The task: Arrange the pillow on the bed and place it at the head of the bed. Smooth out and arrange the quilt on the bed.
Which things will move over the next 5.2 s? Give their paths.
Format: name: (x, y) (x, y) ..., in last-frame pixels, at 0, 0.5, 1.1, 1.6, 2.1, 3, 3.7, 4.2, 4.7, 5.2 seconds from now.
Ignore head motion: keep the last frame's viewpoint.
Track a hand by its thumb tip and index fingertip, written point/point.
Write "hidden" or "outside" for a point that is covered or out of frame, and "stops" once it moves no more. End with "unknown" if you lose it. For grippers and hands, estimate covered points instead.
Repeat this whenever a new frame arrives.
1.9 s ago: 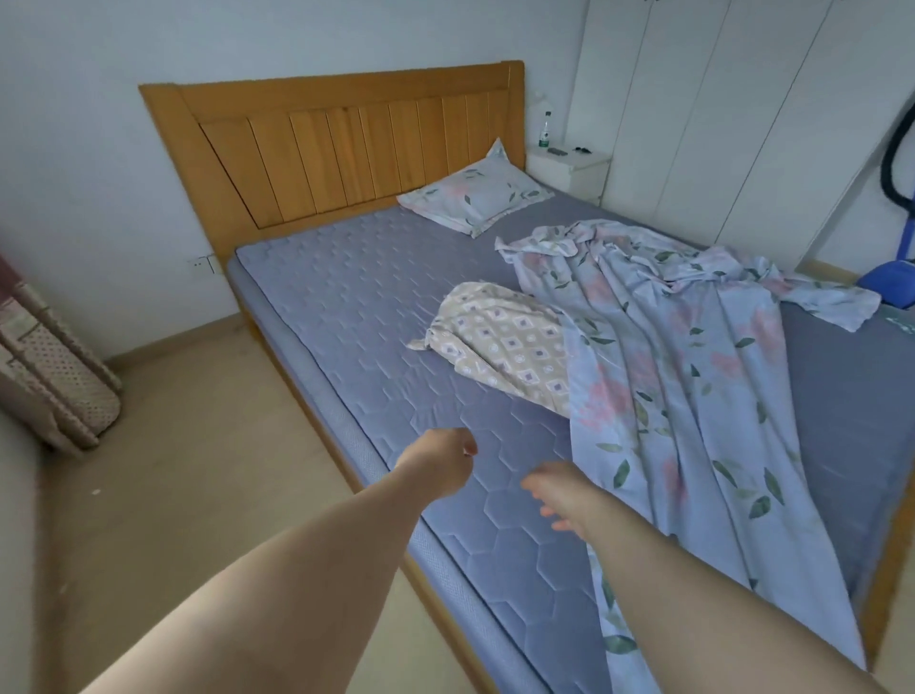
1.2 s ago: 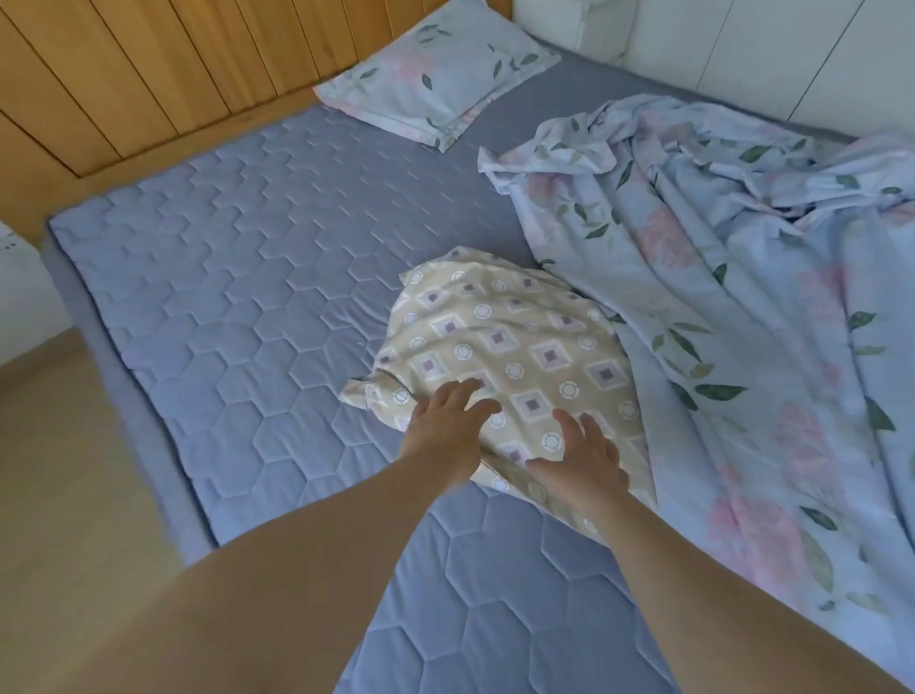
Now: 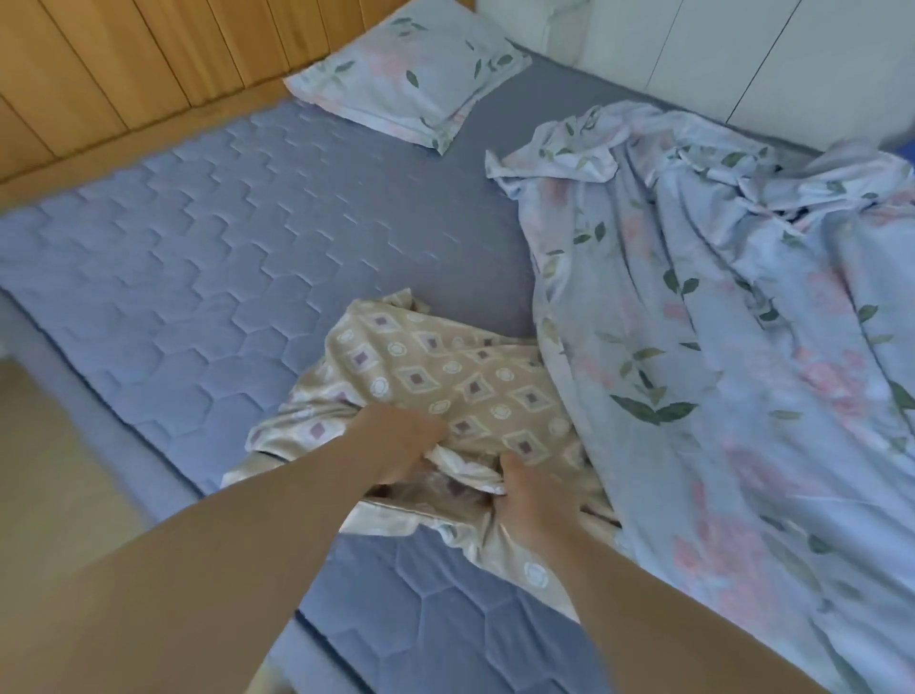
beige diamond-patterned pillow: (450, 429) (294, 407) (322, 431) (315, 452) (323, 372) (237, 239) (231, 256) (278, 194) stops
light blue floral quilt: (743, 358) (743, 358) (743, 358) (743, 358) (743, 358) (743, 358) (743, 358) (743, 358) (743, 358) (615, 352)
left hand: (434, 459)/(439, 434) (147, 347)/(193, 334) (239, 401)/(281, 353) (248, 402)/(263, 374) (237, 252)/(242, 235) (145, 145)/(158, 123) (147, 173)/(155, 158) (244, 229)/(264, 222) (416, 362)/(434, 342) (436, 347)/(472, 325)
right hand: (499, 477)/(500, 463) (202, 412)/(219, 405) (258, 393)/(317, 364) (281, 417)/(311, 404) (257, 251)/(282, 242) (183, 162)/(224, 159) (202, 220)/(202, 225) (269, 280)/(289, 289) (466, 388)/(487, 379) (474, 385)/(474, 370)

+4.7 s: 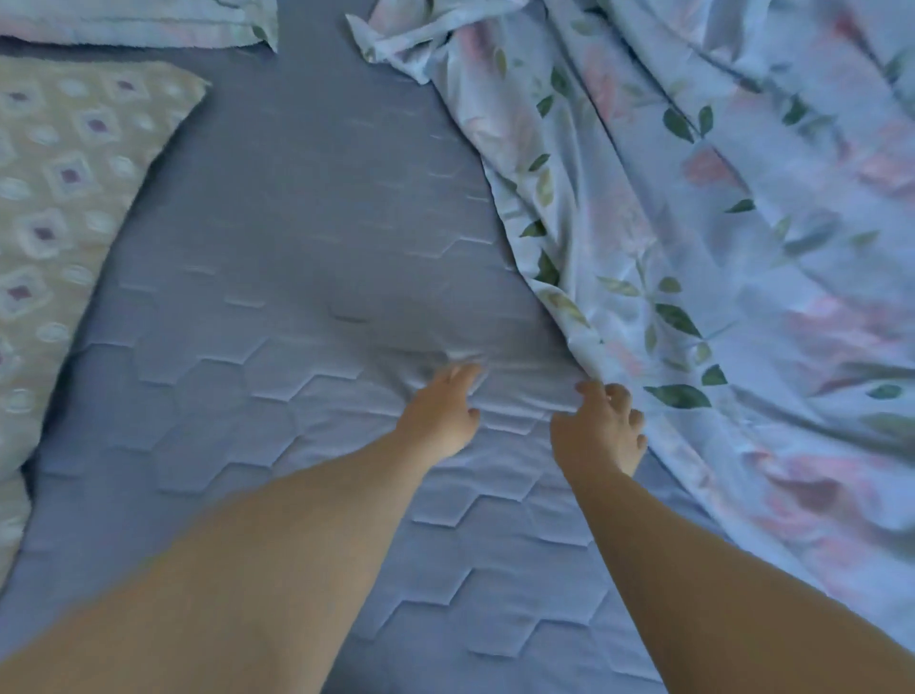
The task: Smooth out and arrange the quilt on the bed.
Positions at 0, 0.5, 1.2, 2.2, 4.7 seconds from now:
light blue floral quilt: (729, 243) (776, 276) hidden hidden hidden
left hand: (475, 403)/(474, 358) (492, 370)/(520, 313) (732, 391)/(770, 366) unknown
right hand: (576, 413)/(582, 380) (580, 400)/(555, 373) (737, 503)/(813, 369) unknown

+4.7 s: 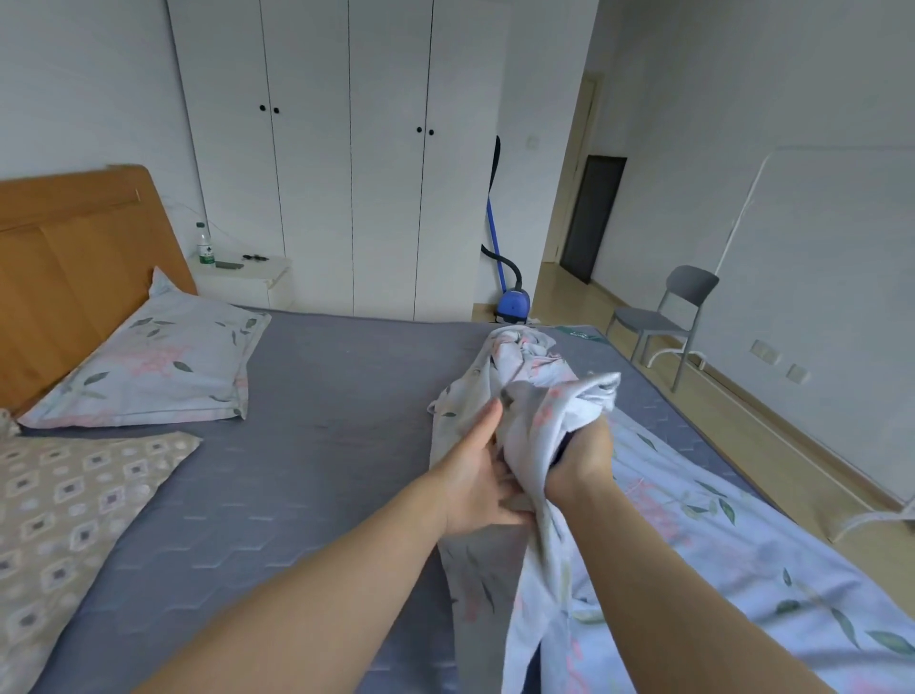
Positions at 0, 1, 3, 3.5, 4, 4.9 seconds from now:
light blue floral quilt: (629, 501) (584, 470) outside outside outside (255, 640)
left hand: (510, 397)/(549, 436) (451, 390)/(456, 355) outside outside outside outside
right hand: (561, 383)/(542, 379) (450, 391)/(437, 384) outside outside outside outside

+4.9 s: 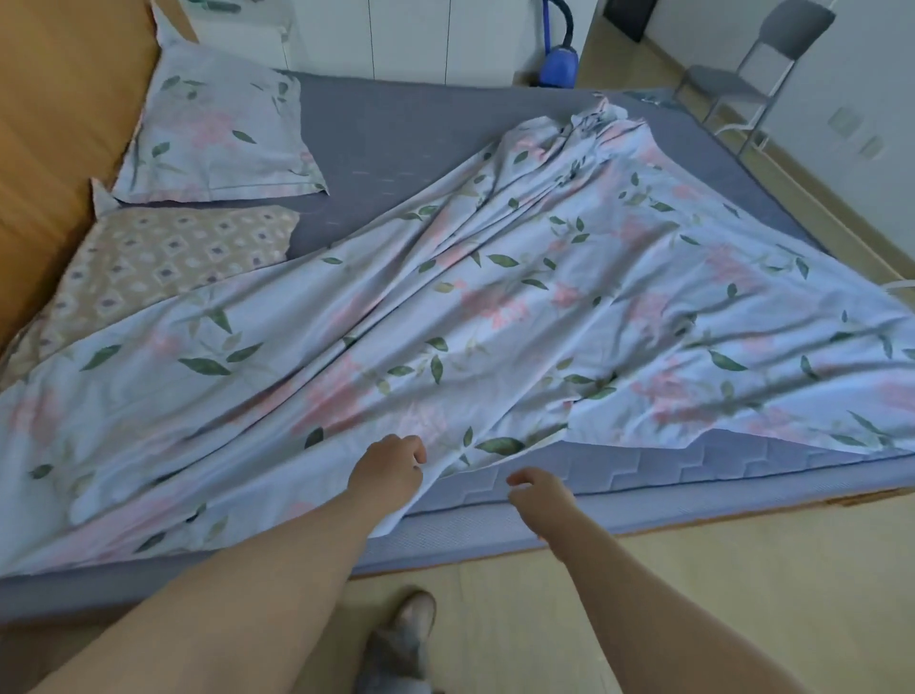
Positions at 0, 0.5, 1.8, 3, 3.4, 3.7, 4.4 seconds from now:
light blue floral quilt: (515, 322) (509, 316) (443, 362) (292, 330) (309, 349) (304, 335) (191, 306)
left hand: (408, 455)/(418, 452) (490, 459)/(491, 441) (424, 464)/(424, 468) (231, 304)/(220, 302) (237, 308)/(222, 306) (218, 296)/(202, 299) (33, 339)/(44, 357)
right hand: (517, 488)/(506, 478) (557, 433)/(535, 407) (467, 461)/(468, 464) (291, 256)/(295, 243) (315, 261)/(318, 259) (270, 219)/(262, 215) (74, 278)/(90, 254)

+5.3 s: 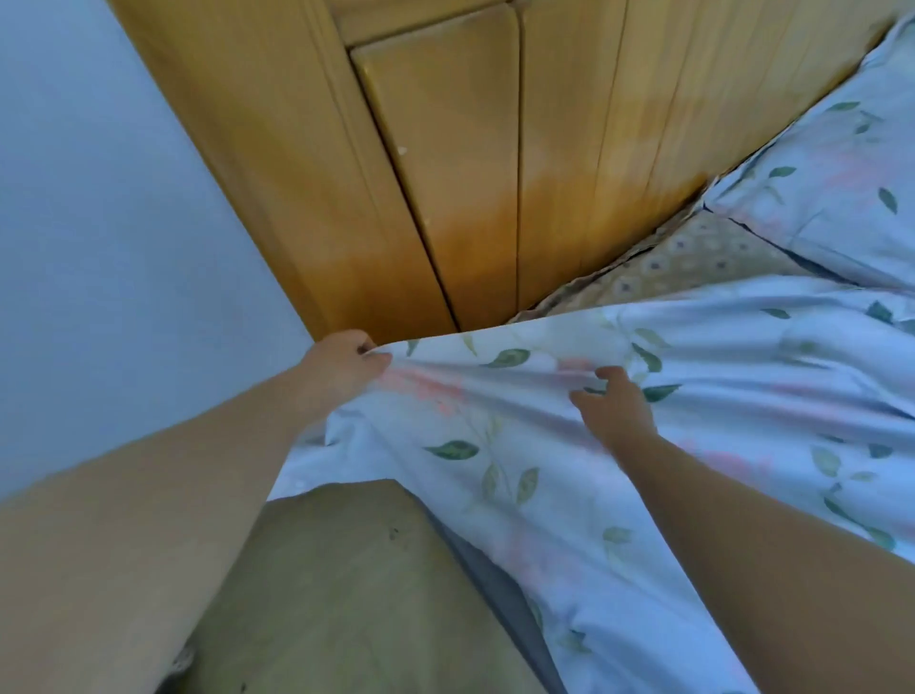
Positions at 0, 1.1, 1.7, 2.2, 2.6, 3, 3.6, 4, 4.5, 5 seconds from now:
light blue floral quilt: (672, 444) (751, 621) outside (856, 560) (856, 560) (856, 560) (856, 560) outside outside hidden
left hand: (389, 348)/(378, 363) outside/(590, 687) outside outside unknown
right hand: (574, 391)/(593, 369) outside outside outside unknown

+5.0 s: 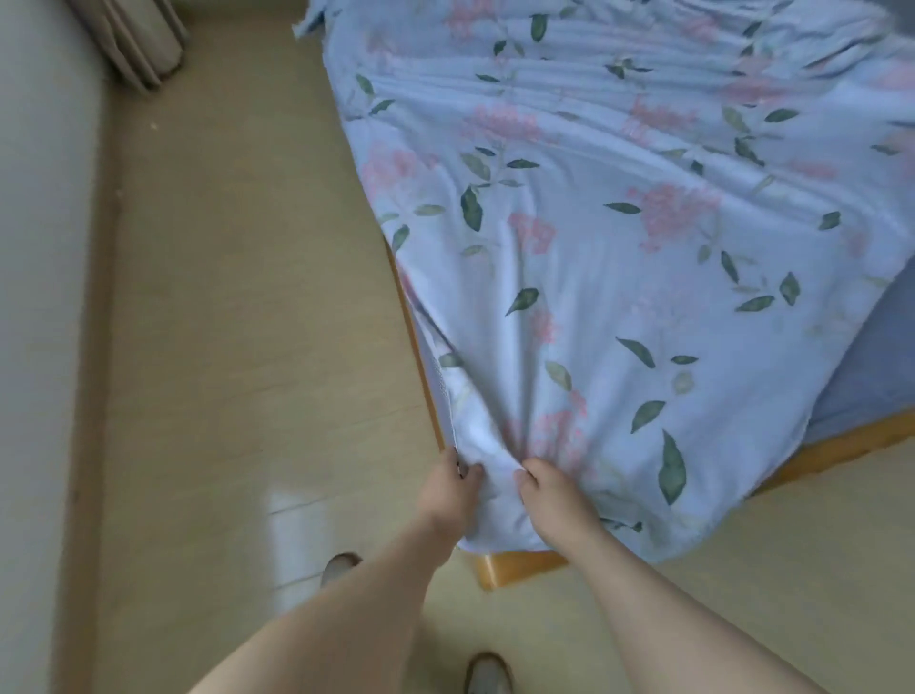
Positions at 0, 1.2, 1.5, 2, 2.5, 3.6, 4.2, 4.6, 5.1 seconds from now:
light blue floral quilt: (600, 215) outside stops
left hand: (477, 460)/(474, 471) outside outside outside outside outside outside outside outside
right hand: (517, 467)/(523, 487) outside outside outside outside outside outside outside outside

